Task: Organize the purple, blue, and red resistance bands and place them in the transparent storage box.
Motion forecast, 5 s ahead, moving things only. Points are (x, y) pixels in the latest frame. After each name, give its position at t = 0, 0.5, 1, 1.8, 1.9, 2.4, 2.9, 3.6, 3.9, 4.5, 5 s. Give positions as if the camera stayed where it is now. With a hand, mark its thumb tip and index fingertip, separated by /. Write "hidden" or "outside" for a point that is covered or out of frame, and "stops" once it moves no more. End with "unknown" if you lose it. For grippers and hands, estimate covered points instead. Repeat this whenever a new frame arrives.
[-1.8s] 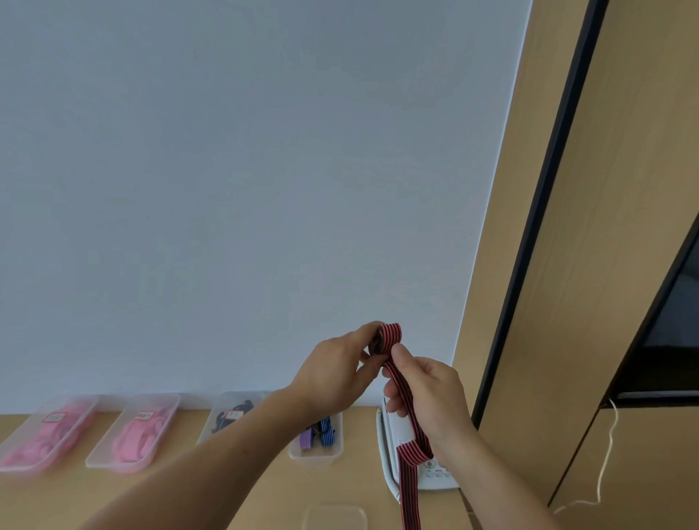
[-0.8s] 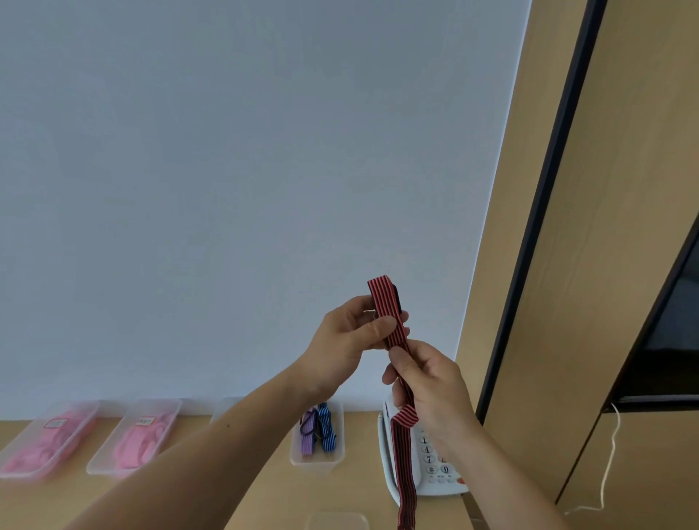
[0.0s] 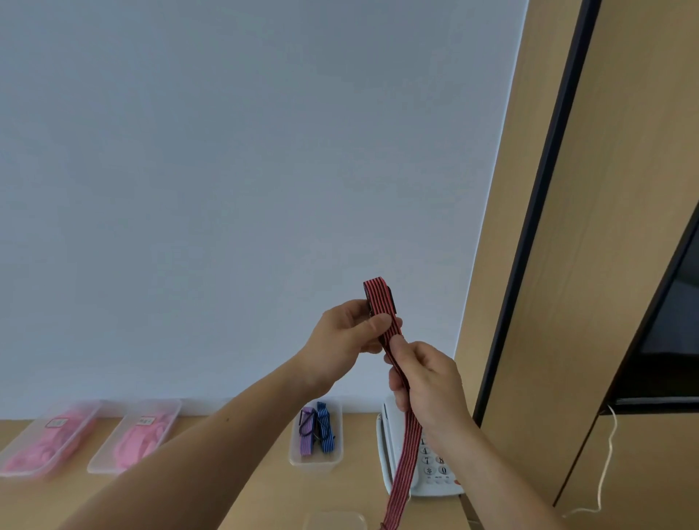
red and black striped resistance band: (391, 333) (391, 363) (391, 352) (394, 362) (394, 362) (395, 348) (381, 346) (386, 366) (385, 358) (383, 349) (375, 349)
left hand: (383, 317)/(389, 316) (374, 338)/(379, 313) (365, 325)/(369, 311) (382, 350)/(388, 316) (381, 353)/(390, 321) (376, 351)/(364, 297) (376, 328)/(370, 318) (363, 358)/(373, 326) (361, 358)/(370, 309) (372, 319)/(388, 326) (376, 354)/(374, 318)
right hand: (394, 337)/(388, 368) (400, 332)/(373, 370) (391, 337)/(378, 357) (403, 332)/(382, 375) (405, 334)/(382, 377) (403, 333)/(385, 362) (389, 346)/(372, 377) (397, 336)/(370, 381) (389, 347)/(376, 378) (386, 360)/(374, 372) (385, 358)/(373, 379)

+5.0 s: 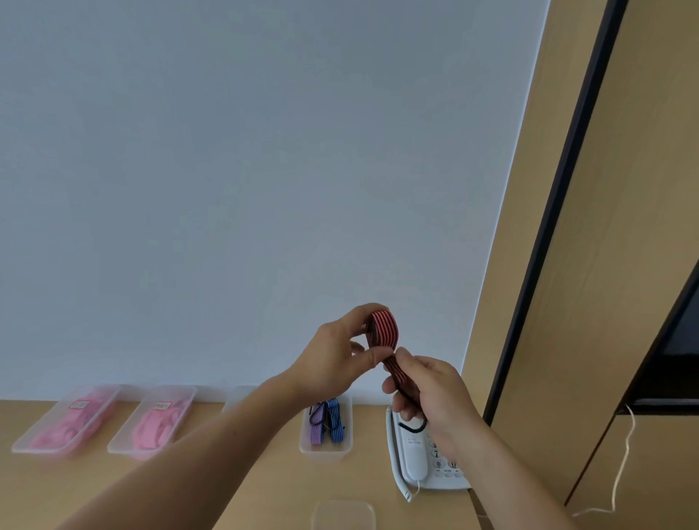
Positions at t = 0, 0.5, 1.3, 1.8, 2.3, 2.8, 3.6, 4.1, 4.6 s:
red and black striped resistance band: (387, 341) (404, 354) (385, 357) (371, 373) (336, 421) (312, 412) (320, 435) (326, 430) (329, 432)
left hand: (387, 346)/(386, 310) (364, 361)/(402, 318) (377, 346)/(385, 343) (366, 345)/(373, 362) (330, 396)/(337, 406) (309, 402)/(314, 408) (318, 455)/(317, 425) (320, 438)/(314, 437) (320, 432)/(324, 422)
right hand: (397, 351)/(384, 371) (406, 333)/(383, 351) (392, 375)/(387, 319) (383, 385)/(371, 338) (343, 413)/(322, 398) (319, 415)/(302, 400) (332, 432)/(324, 430) (338, 422)/(323, 424) (337, 435)/(334, 427)

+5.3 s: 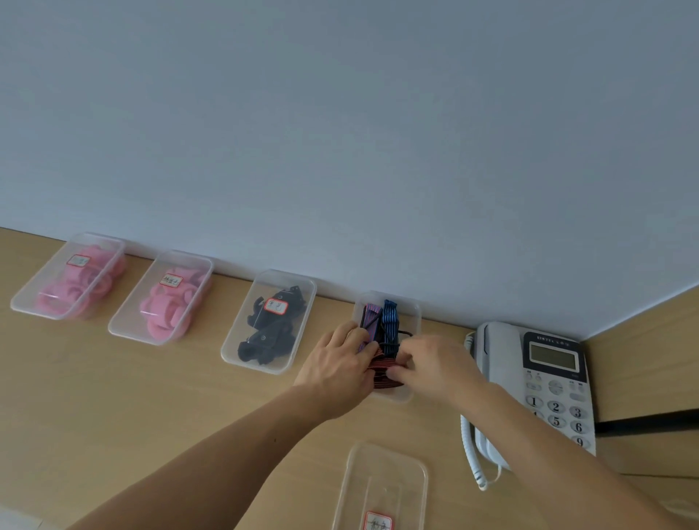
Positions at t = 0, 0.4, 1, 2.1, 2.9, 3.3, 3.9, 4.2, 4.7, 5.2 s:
transparent box lid with label: (381, 500) (381, 500) (381, 500) outside (366, 449) (379, 345) (382, 346) (382, 349) stops
left hand: (369, 371)/(371, 345) (367, 380)/(376, 355) (366, 362)/(380, 332) (315, 528)/(334, 480) (324, 426)/(327, 448) (341, 331)/(341, 354) (346, 334)/(346, 346) (354, 337)/(351, 322) (402, 348)/(393, 304) (400, 346)/(394, 304)
right hand: (388, 365)/(399, 361) (390, 348)/(396, 345) (384, 358)/(389, 346) outside (389, 470)/(394, 458) (408, 329)/(415, 349) (408, 334)/(420, 348) (410, 337)/(422, 355) (409, 341)/(423, 364) (419, 301)/(421, 325)

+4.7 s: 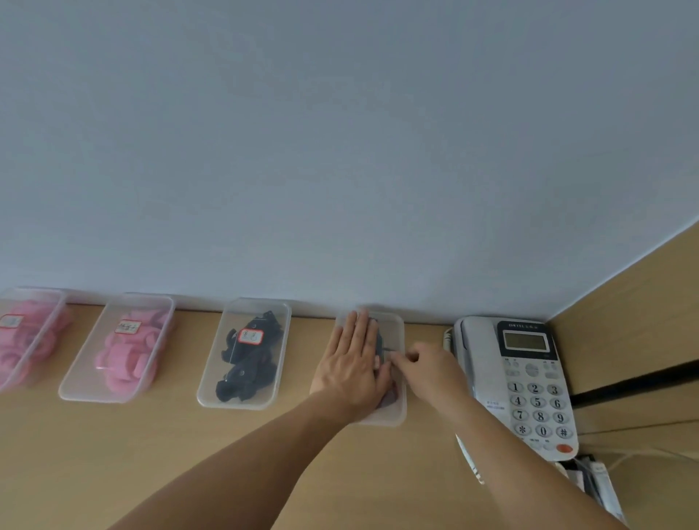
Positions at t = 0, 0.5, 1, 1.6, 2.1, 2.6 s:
left hand: (387, 358)/(371, 315) (385, 357)/(371, 315) (381, 351)/(371, 312) (380, 348)/(370, 311) (377, 345)/(367, 308) (378, 361)/(355, 318)
right hand: (392, 350)/(409, 370) (395, 308)/(401, 330) (395, 345)/(397, 362) (395, 393)/(401, 400) (392, 397)/(400, 398) (393, 382)/(398, 403)

